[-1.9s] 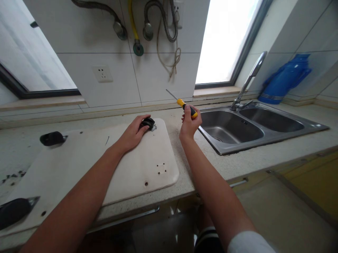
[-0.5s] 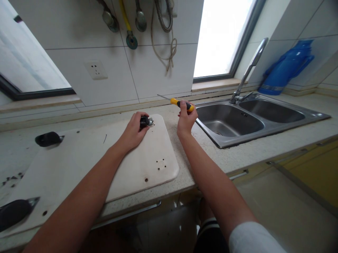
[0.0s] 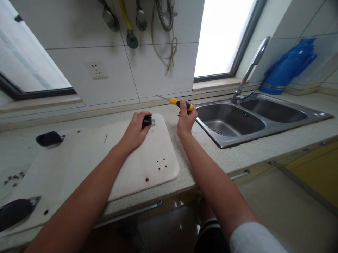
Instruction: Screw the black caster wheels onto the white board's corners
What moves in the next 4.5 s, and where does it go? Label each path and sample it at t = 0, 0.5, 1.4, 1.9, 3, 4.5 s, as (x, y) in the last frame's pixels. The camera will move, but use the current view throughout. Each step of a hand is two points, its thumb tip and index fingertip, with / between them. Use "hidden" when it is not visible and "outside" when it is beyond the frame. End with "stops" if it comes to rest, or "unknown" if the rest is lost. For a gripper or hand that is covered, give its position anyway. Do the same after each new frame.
yellow and black screwdriver: (175, 102) (179, 106) (171, 111) (168, 113) (156, 110) (147, 101)
left hand: (149, 125)/(152, 115) (152, 125)/(152, 114) (152, 125)/(151, 115) (151, 125)/(151, 115) (151, 126)/(151, 114) (3, 165)/outside
right hand: (183, 99)/(182, 102) (191, 95)/(188, 102) (177, 100)/(177, 107) (173, 102)/(174, 109) (152, 97)/(161, 105) (141, 83)/(153, 93)

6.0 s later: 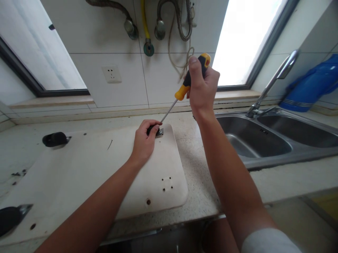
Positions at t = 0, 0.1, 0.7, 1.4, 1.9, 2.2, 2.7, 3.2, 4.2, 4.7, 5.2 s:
yellow and black screwdriver: (182, 91) (181, 91) (177, 92) (174, 95) (172, 95) (179, 92) (187, 88) (186, 89) (169, 105) (167, 106) (164, 108)
small dark screw: (161, 123) (159, 122) (156, 120) (154, 119) (149, 117) (150, 116) (159, 114) (162, 115) (164, 132) stops
left hand: (157, 125)/(161, 125) (157, 123)/(160, 123) (156, 121)/(156, 120) (155, 120)/(154, 119) (150, 118)/(148, 115) (151, 118)/(146, 113) (161, 131)/(153, 122) (159, 136)/(156, 122) (160, 135)/(154, 125) stops
right hand: (194, 52)/(189, 79) (198, 49)/(189, 79) (190, 48)/(186, 78) (191, 53)/(185, 80) (185, 60)/(183, 81) (200, 54)/(192, 77) (220, 43)/(202, 73) (205, 48)/(198, 72) (164, 75)/(169, 89) (161, 79)/(167, 90) (156, 84)/(161, 80)

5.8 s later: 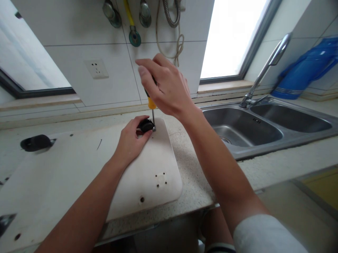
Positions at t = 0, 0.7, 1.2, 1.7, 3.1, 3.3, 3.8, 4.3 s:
right hand: (136, 66)/(138, 76) (135, 76)/(131, 71) (139, 73)/(144, 74) (140, 80)/(132, 76) (144, 77)/(143, 74) (144, 80)/(135, 75) (146, 80)/(138, 73) (146, 81)/(142, 76)

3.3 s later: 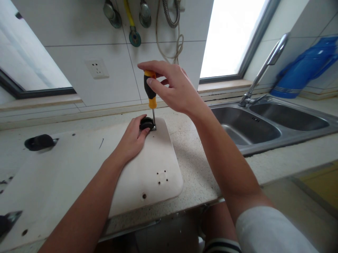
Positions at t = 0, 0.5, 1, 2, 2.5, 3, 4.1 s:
yellow and black screwdriver: (152, 102) (152, 101) (156, 102) (151, 101) (152, 101) (152, 102) (189, 95)
right hand: (145, 80)/(136, 76) (147, 80)/(140, 73) (148, 82)/(143, 76) (143, 81)/(136, 75) (142, 81)/(141, 77) (138, 86)/(144, 81) (217, 57)/(228, 77)

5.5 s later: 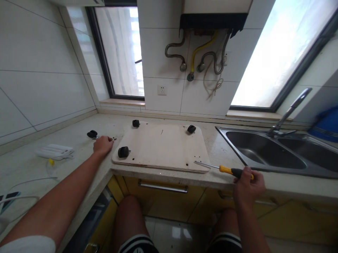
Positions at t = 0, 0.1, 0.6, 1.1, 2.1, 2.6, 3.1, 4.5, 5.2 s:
yellow and black screwdriver: (226, 169) (225, 169) (223, 173) (211, 182) (217, 187) (234, 171) (235, 112) (203, 117) (201, 117)
small dark screw: hidden hidden hidden (177, 144) (192, 154) (201, 139) (215, 126) (198, 129) (198, 129)
left hand: (114, 141)/(112, 143) (113, 142)/(113, 143) (125, 125)/(125, 123) (180, 143)/(176, 140) (198, 154)/(192, 150) (200, 134)/(196, 128) (194, 132)/(191, 125) stops
right hand: (245, 164)/(245, 173) (245, 165)/(245, 173) (243, 167)/(240, 177) (228, 193)/(231, 195) (228, 200)/(240, 204) (247, 180)/(254, 186) (250, 92)/(254, 94) (202, 105)/(203, 103) (199, 106)/(198, 103)

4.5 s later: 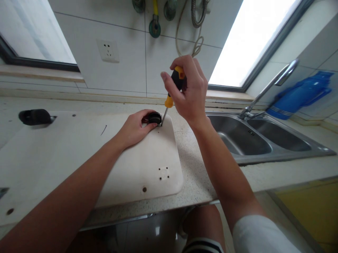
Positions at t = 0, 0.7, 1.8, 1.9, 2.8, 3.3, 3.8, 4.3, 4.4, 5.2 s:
yellow and black screwdriver: (170, 100) (165, 101) (167, 104) (164, 102) (165, 103) (170, 105) (167, 104) (167, 102) (168, 102) (163, 105)
right hand: (165, 71)/(168, 70) (159, 74)/(158, 67) (160, 77)/(157, 68) (159, 79)/(154, 66) (160, 83)/(153, 69) (162, 81)/(169, 81) (161, 76)/(161, 71) (163, 85)/(154, 62) (165, 84)/(159, 68) (166, 87)/(148, 61)

